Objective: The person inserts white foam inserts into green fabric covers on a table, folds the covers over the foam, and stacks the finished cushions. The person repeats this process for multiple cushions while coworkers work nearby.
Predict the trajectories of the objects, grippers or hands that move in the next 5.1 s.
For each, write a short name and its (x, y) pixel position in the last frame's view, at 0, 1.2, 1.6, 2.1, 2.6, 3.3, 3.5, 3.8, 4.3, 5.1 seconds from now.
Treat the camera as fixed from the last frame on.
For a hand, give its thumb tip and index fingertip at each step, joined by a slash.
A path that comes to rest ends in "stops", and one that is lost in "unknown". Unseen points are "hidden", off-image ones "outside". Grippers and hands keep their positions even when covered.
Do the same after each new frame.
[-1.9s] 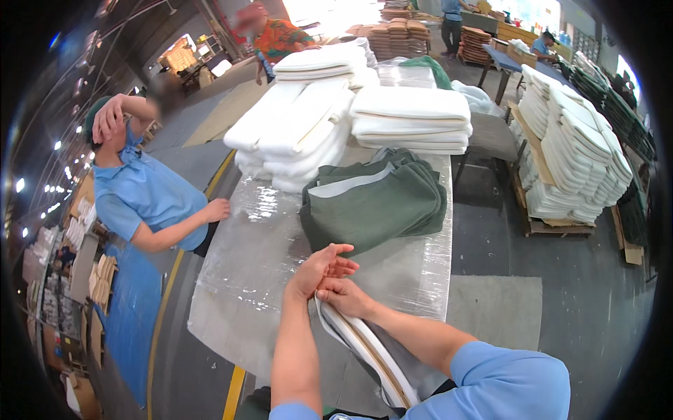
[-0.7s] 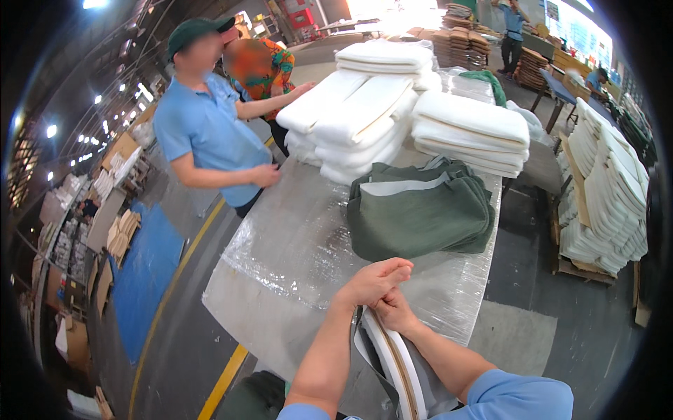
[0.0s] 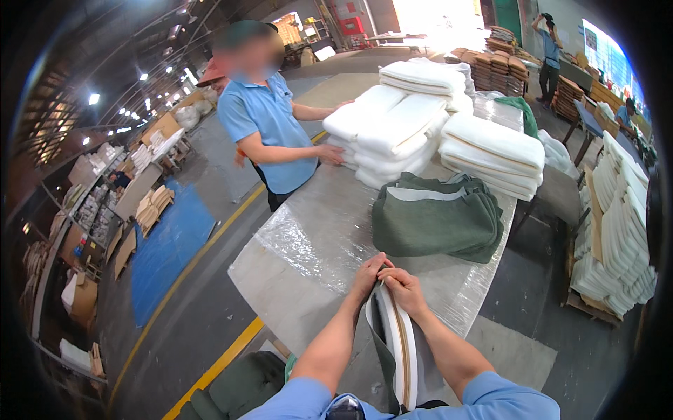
green cushion cover with white foam insert: (396, 338) (386, 356) (414, 339) (418, 334) (412, 337) (407, 338) (415, 338) (413, 340) (418, 335) (424, 349)
left hand: (381, 252)/(390, 265) outside/(344, 398) (406, 405)/(385, 364) (413, 394)/(395, 356) (413, 362)/(392, 329) (419, 274)/(421, 261) (424, 273)/(427, 262) (419, 270)/(421, 262) (430, 267)/(435, 259) (427, 266)/(433, 274)
right hand: (386, 280)/(381, 276) (461, 243)/(439, 264) (446, 255)/(438, 250) (430, 306)/(444, 284) (428, 305)/(432, 286) (437, 270)/(440, 261) (458, 247)/(471, 244) (422, 284)/(432, 265) (430, 276)/(435, 284) (426, 300)/(435, 304)

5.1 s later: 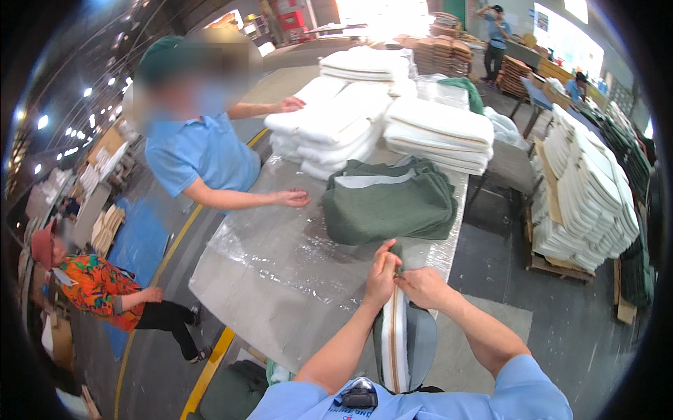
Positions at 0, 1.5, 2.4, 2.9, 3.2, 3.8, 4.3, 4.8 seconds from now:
green cushion cover with white foam insert: (401, 331) (384, 323) (368, 325) (373, 325) (366, 326) (374, 324) (367, 328) (392, 315)
left hand: (390, 248)/(397, 256) (355, 261)/(363, 259) (315, 384)/(317, 369) (296, 263)/(305, 264) (305, 246)/(331, 246) (299, 245)/(328, 237) (339, 221)/(364, 237) (344, 317)/(350, 322)
right hand: (394, 282)/(404, 285) (369, 249)/(366, 245) (414, 257)/(419, 257) (436, 360)/(441, 359) (408, 361)/(407, 362) (328, 265)/(322, 259) (332, 269)/(330, 270) (381, 245)/(375, 245)

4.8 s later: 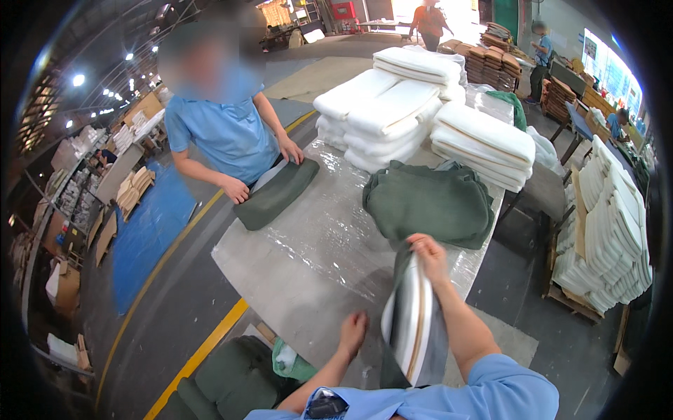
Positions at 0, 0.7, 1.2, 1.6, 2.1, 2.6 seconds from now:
green cushion cover with white foam insert: (414, 315) (392, 349) (399, 376) stops
left hand: (366, 309)/(370, 316) (298, 343)/(314, 341) (316, 390)/(323, 389) (364, 363)/(353, 339) (369, 350)/(357, 353) (371, 347)/(360, 354)
right hand: (417, 244)/(411, 242) (493, 305)/(467, 305) (456, 335)/(448, 338) (429, 335)/(430, 336) (432, 323)/(425, 328) (430, 325)/(427, 332)

